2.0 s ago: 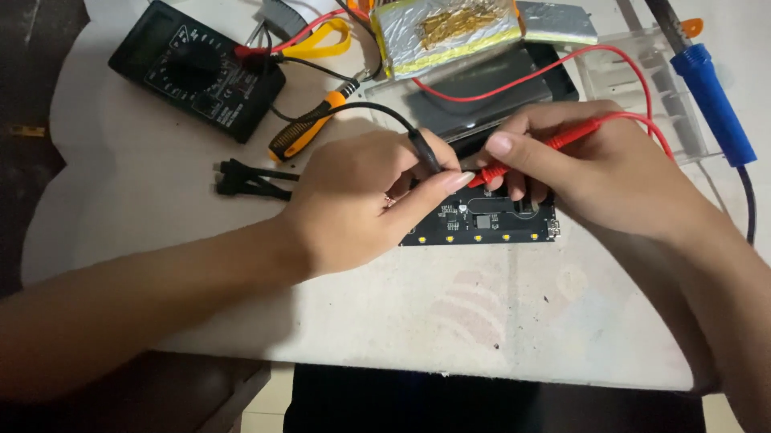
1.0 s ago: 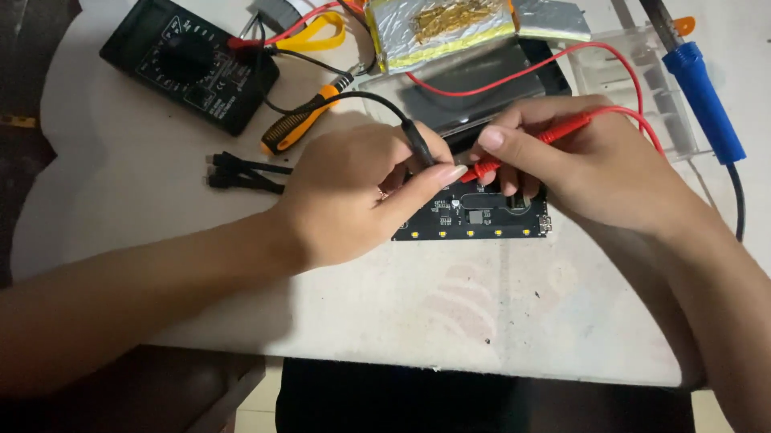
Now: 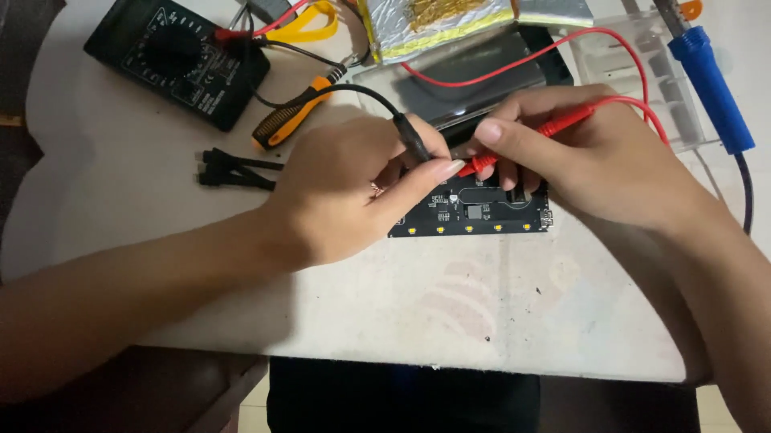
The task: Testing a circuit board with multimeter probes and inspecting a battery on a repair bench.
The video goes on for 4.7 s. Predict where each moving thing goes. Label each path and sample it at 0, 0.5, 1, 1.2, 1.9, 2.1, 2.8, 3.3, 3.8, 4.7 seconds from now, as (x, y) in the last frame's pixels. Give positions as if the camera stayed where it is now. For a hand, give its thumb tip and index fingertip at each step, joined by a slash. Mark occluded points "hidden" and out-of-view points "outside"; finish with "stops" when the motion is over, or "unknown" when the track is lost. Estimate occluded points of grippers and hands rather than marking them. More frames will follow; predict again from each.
red multimeter probe: (530, 137) (532, 138) (533, 138) (532, 139) (532, 139) (532, 139) (532, 139) (527, 154) (521, 158) (520, 160)
left hand: (452, 164)/(444, 166) (453, 164)/(445, 170) (452, 165)/(447, 165) (453, 165)/(445, 167) (451, 163)/(445, 167) (452, 167)/(444, 166) (447, 163)/(438, 168) (439, 170)/(436, 174) (444, 177)/(441, 177) (445, 177)/(439, 183)
right hand: (479, 126)/(483, 169) (480, 128)/(486, 171) (482, 128)/(486, 170) (482, 128)/(486, 171) (481, 128)/(484, 169) (482, 128)/(486, 173) (479, 127)/(480, 171) (472, 145)/(478, 183) (465, 152)/(478, 191) (469, 154)/(478, 190)

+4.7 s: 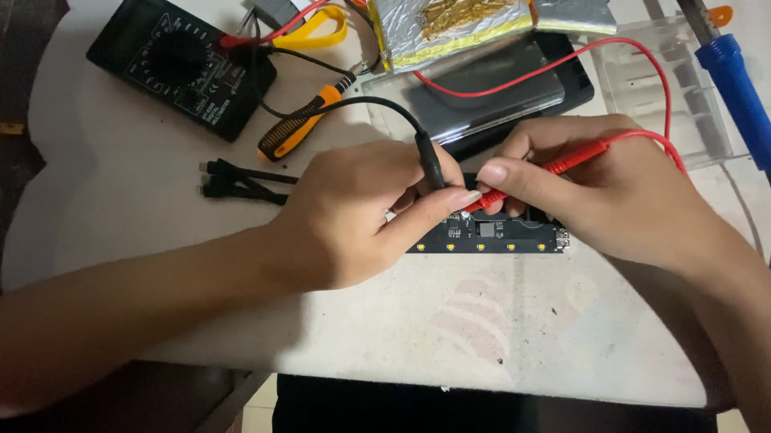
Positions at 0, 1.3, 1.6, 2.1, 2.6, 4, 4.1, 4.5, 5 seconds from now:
black multimeter probe: (431, 164) (433, 167) (432, 167) (435, 163) (433, 165) (436, 162) (435, 162) (445, 139) (448, 148)
left hand: (461, 195)/(455, 200) (461, 196)/(454, 195) (462, 197)/(457, 196) (464, 197)/(454, 190) (464, 198)/(459, 192) (463, 196)/(455, 188) (463, 196)/(457, 190) (484, 178)/(454, 175) (462, 216)/(447, 195)
right hand: (485, 167)/(494, 205) (486, 168)/(494, 201) (486, 170)/(491, 203) (485, 168)/(491, 199) (484, 172)/(493, 201) (484, 171)/(494, 201) (485, 171)/(491, 199) (485, 161)/(489, 194) (477, 188)/(488, 214)

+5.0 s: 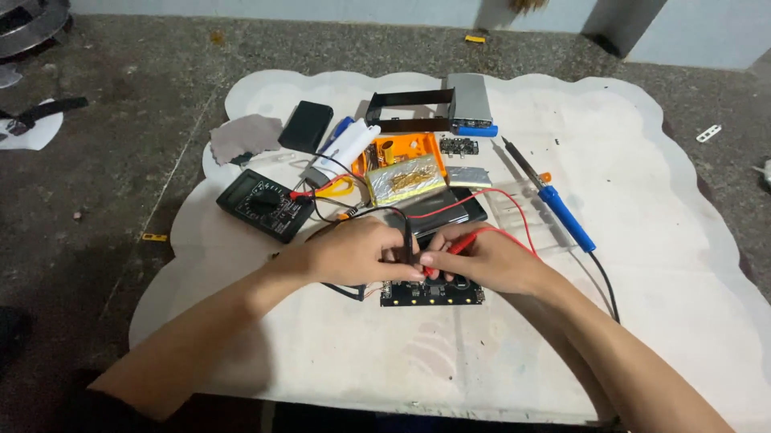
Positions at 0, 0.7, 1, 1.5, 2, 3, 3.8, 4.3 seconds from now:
left hand: (417, 278)/(411, 268) (426, 273)/(402, 263) (427, 274)/(391, 265) (429, 274)/(391, 264) (424, 273)/(404, 266) (421, 275)/(419, 260) stops

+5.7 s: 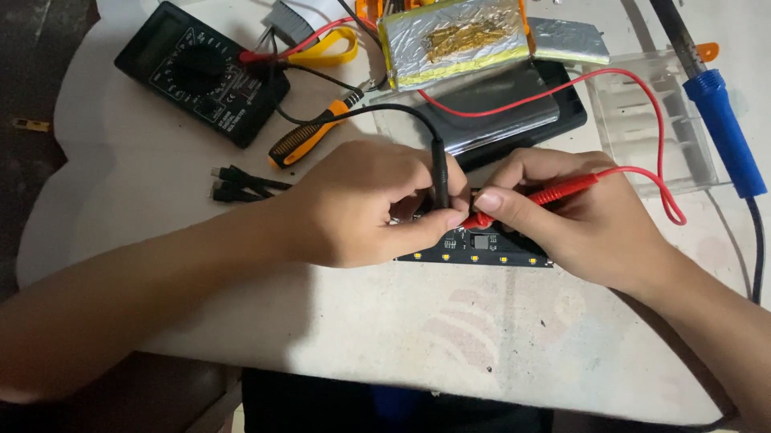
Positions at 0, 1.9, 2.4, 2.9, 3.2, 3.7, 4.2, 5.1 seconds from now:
black multimeter probe: (440, 177) (389, 72) (419, 193) (435, 233) (436, 222) (443, 205) stops
red multimeter probe: (535, 200) hidden (709, 263) (624, 168) (626, 183) (573, 218) (575, 215) (599, 191)
black circuit board: (475, 235) (475, 235) (478, 225) (471, 225) (456, 229) (455, 222) (458, 224) (462, 225)
left hand: (458, 219)/(457, 209) (431, 122)/(418, 140) (477, 194)/(490, 162) (468, 267)/(503, 182) (436, 254)/(506, 172) (440, 257)/(502, 178) (441, 253)/(502, 175) (440, 260)/(499, 179)

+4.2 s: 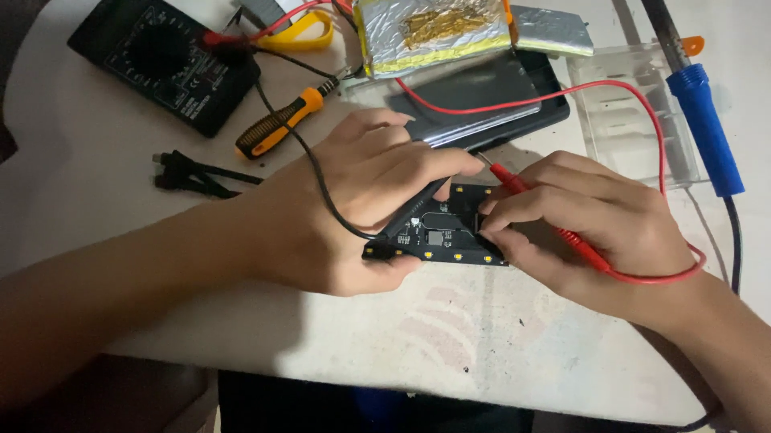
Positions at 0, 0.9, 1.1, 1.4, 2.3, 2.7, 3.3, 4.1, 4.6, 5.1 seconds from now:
red multimeter probe: (549, 216) (574, 192) (583, 183) (591, 174) (592, 171) (592, 171) (589, 172) stops
right hand: (493, 236)/(492, 231) (508, 207)/(509, 213) (515, 193)/(516, 197) (516, 190)/(522, 183) (518, 187)/(518, 187) (520, 187)/(521, 184) (517, 189)/(518, 184) (524, 188)/(521, 182) (520, 186)/(519, 183) (517, 190)/(517, 184)

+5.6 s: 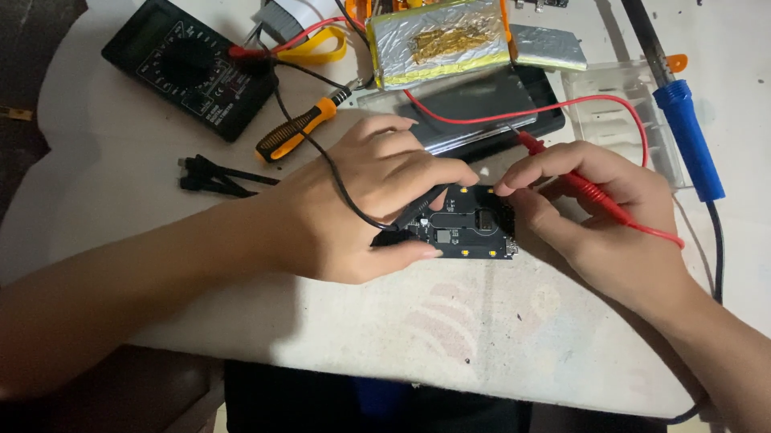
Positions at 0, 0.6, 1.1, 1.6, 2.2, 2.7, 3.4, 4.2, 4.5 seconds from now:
left hand: (432, 257)/(469, 183) (428, 225)/(465, 187) (427, 224)/(464, 192) (429, 223)/(464, 190) (427, 222)/(464, 189) (427, 216)/(464, 188) (430, 212)/(463, 189) (425, 208)/(463, 187) (428, 223)/(462, 189)

